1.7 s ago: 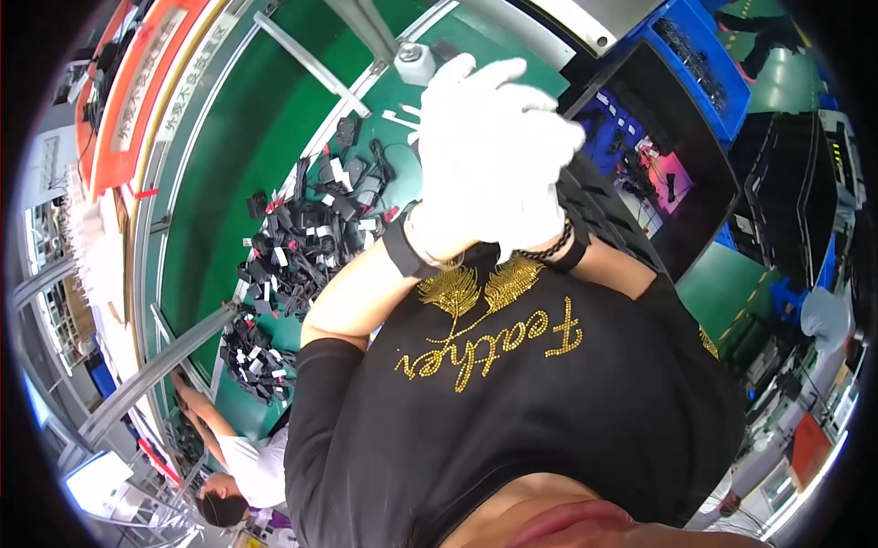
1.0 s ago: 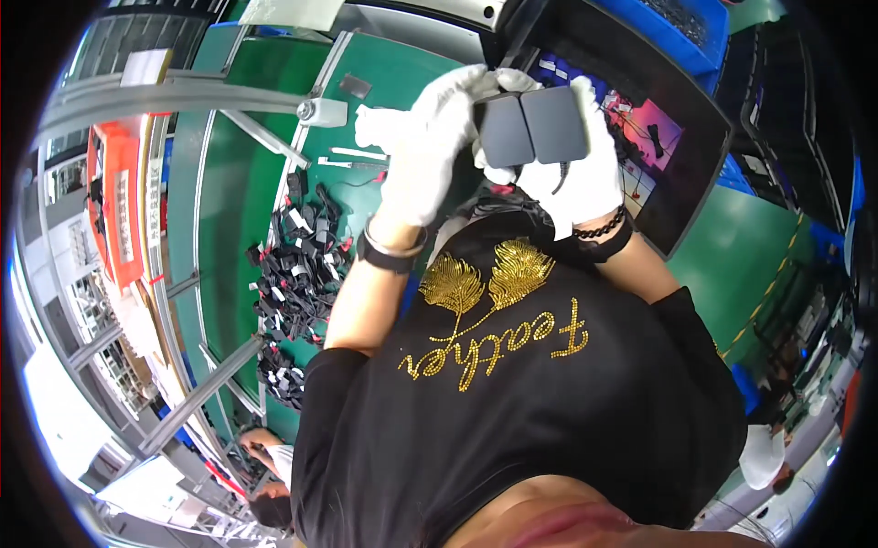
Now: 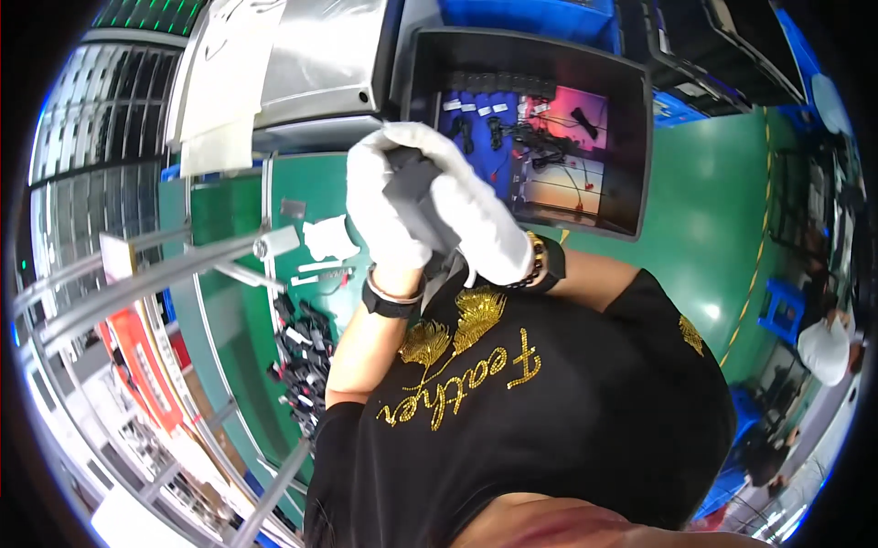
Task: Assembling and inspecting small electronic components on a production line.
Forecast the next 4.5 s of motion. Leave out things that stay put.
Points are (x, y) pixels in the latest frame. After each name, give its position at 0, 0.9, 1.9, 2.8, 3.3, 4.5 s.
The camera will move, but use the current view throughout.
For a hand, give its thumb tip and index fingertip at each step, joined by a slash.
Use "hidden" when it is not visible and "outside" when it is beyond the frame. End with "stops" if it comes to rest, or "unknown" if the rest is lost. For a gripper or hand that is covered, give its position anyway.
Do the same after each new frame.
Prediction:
black power adapter with cable: hidden hidden (289, 304) (246, 345) (253, 369) (271, 388)
black power adapter with cable: hidden hidden hidden hidden (290, 379) (280, 396)
left hand: (397, 155)/(401, 130) (395, 251)/(406, 254) (286, 339)/(278, 340) (319, 333)/(316, 340) (290, 382)/(286, 376) (278, 397)/(271, 384)
right hand: (437, 173)/(400, 135) (574, 97)/(593, 102) (338, 292)/(331, 273) (263, 344)/(245, 338) (271, 375)/(245, 360) (292, 391)/(252, 362)

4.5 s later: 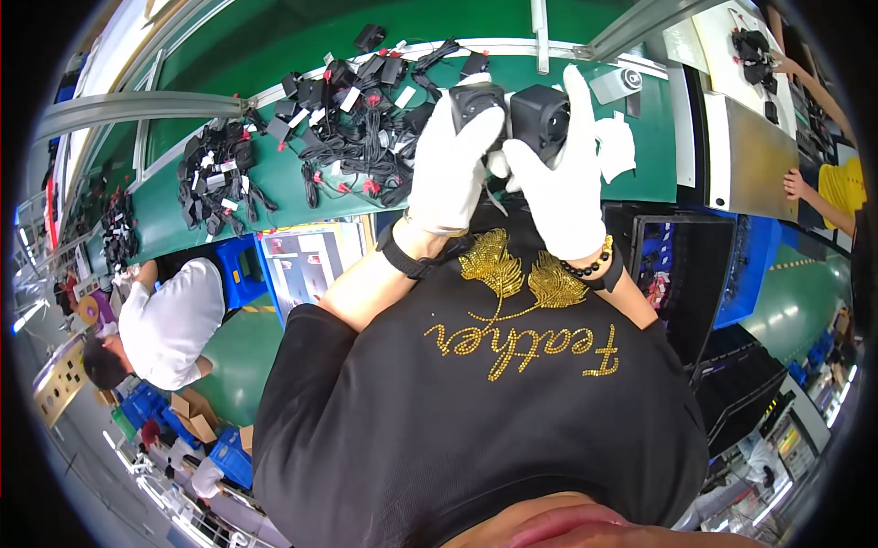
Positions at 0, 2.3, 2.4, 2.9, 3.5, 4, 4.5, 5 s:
black power adapter with cable: (539, 119) (583, 225) (581, 231) (576, 247) (580, 145) (601, 119) (554, 110) (643, 141)
black power adapter with cable: (476, 108) (558, 185) (555, 193) (554, 207) (528, 136) (515, 119) (526, 114) (607, 125)
left hand: (492, 113)/(490, 87) (578, 230)/(575, 194) (574, 236)/(573, 196) (570, 246)/(567, 209) (545, 126)/(546, 106) (491, 80)/(539, 95) (534, 147)/(528, 85) (633, 137)/(635, 97)
right hand: (518, 149)/(564, 77) (577, 170)/(566, 159) (568, 179)/(556, 171) (570, 204)/(554, 186) (573, 146)/(587, 98) (627, 121)/(619, 85) (515, 153)/(570, 87) (605, 135)/(561, 92)

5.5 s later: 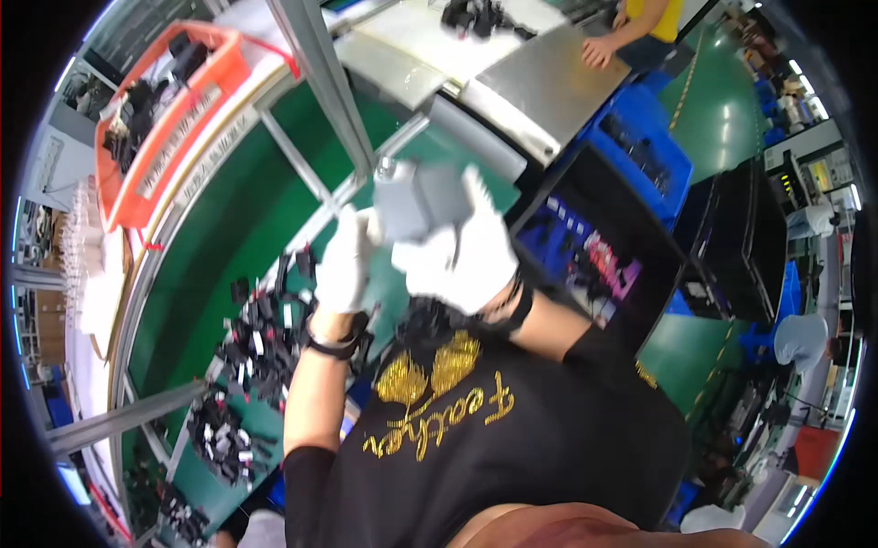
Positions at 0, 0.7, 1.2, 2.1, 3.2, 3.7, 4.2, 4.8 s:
black power adapter with cable: (442, 195) (480, 205) (495, 231) (533, 199) hidden hidden hidden hidden
black power adapter with cable: (399, 205) (445, 212) (473, 242) (500, 200) hidden hidden hidden hidden
left hand: (354, 209)/(383, 220) (465, 246)/(423, 168) (491, 189)/(497, 195) (514, 206)/(505, 180) (519, 246)/(511, 256) (505, 263)/(502, 272) (520, 268)/(509, 273) (322, 316)/(297, 307)
right hand: (477, 171)/(400, 200) (511, 182)/(458, 190) (522, 195)/(467, 209) (554, 181)/(517, 209) (637, 276)/(657, 293) (626, 266)/(641, 275) (626, 270)/(640, 278) (363, 266)/(353, 252)

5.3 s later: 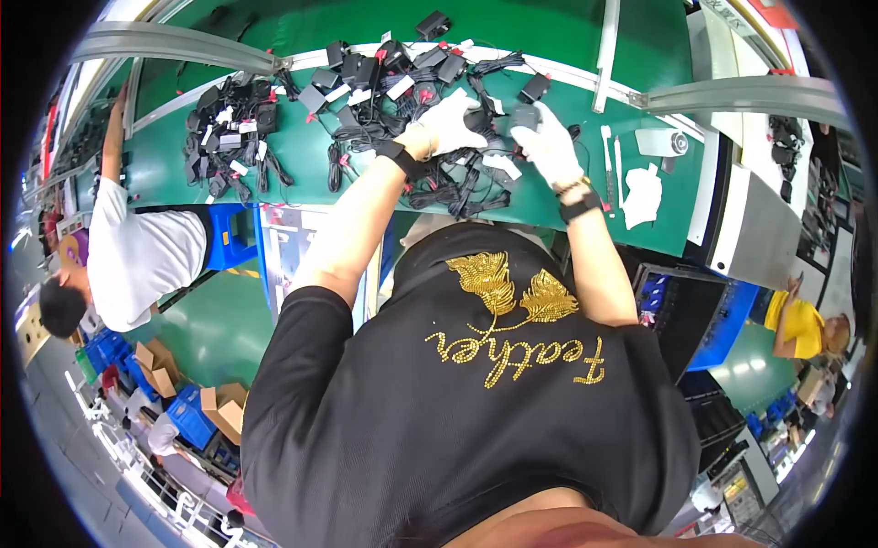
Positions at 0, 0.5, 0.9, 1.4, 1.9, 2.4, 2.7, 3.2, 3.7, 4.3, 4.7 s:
black power adapter with cable: (523, 121) (621, 145) (615, 161) (597, 158) (596, 168) (604, 184) (585, 203) (581, 186) (585, 192) (547, 180) (531, 213)
black power adapter with cable: (477, 121) (443, 95) (424, 105) (525, 149) (524, 154) (529, 171) (529, 175) (506, 178) (533, 173) (506, 183) (491, 192)
small white cleaning brush: (608, 164) (608, 164) (608, 164) (608, 164) (608, 164) (608, 164) (608, 164) (608, 164) (608, 164) (601, 140) (607, 163)
left hand: (480, 141)/(476, 101) (470, 122)/(454, 73) (433, 92)/(441, 51) (493, 114)/(552, 119) (509, 120)/(543, 119) (499, 123)/(548, 129) (495, 122)/(549, 133) (538, 183)/(528, 152) (553, 209)/(543, 139) (535, 203)/(529, 162) (512, 236)/(519, 185)
right hand: (518, 131)/(535, 101) (588, 174)/(606, 126) (607, 186)/(615, 122) (583, 190)/(617, 120) (591, 197)/(597, 137) (577, 183)/(600, 149) (594, 173)/(584, 158) (551, 201)/(589, 150) (550, 208)/(584, 161) (601, 153)/(607, 145) (614, 178)/(609, 164)

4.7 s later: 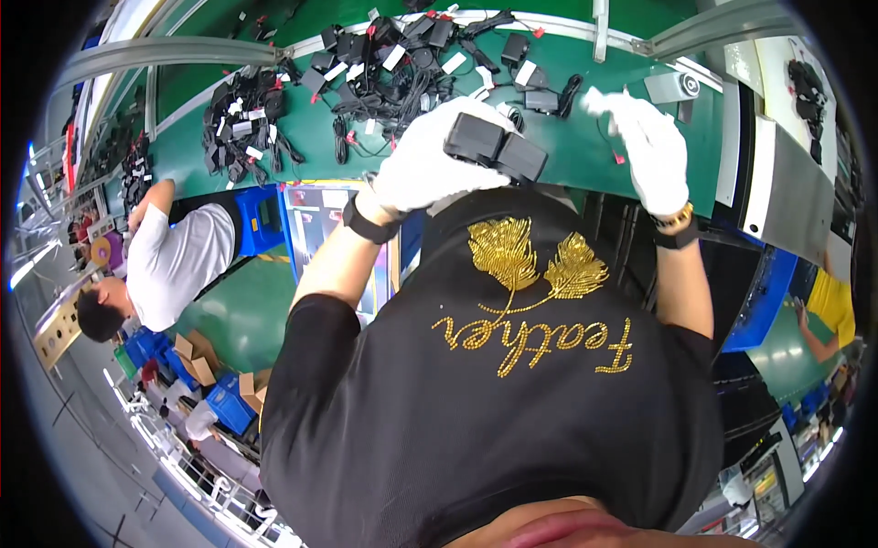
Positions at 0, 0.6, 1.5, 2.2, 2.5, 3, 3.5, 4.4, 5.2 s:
black power adapter with cable: (521, 158) (538, 255) (539, 289) (536, 290) (536, 294) hidden hidden (529, 109) (529, 116)
black power adapter with cable: (475, 138) (524, 205) (541, 239) (538, 241) (541, 237) (554, 151) (537, 149) (497, 118) (460, 110)
small white cleaning brush: (609, 107) (565, 215) (565, 243) (575, 237) (562, 263) (555, 171) (594, 150) (623, 107) (623, 107)
left hand: (501, 182)/(503, 128) (512, 263)/(552, 218) (513, 298)/(557, 258) (513, 286)/(558, 254) (520, 280)/(557, 247) (541, 166)/(557, 137) (532, 159)/(544, 129) (531, 136)/(493, 84) (416, 76)/(476, 78)
right hand: (615, 119)/(609, 106) (582, 218)/(566, 192) (591, 217)/(587, 187) (592, 233)/(590, 201) (590, 240)/(587, 202) (590, 174)/(568, 149) (594, 163)/(569, 135) (519, 120)/(530, 78) (560, 94)/(531, 70)

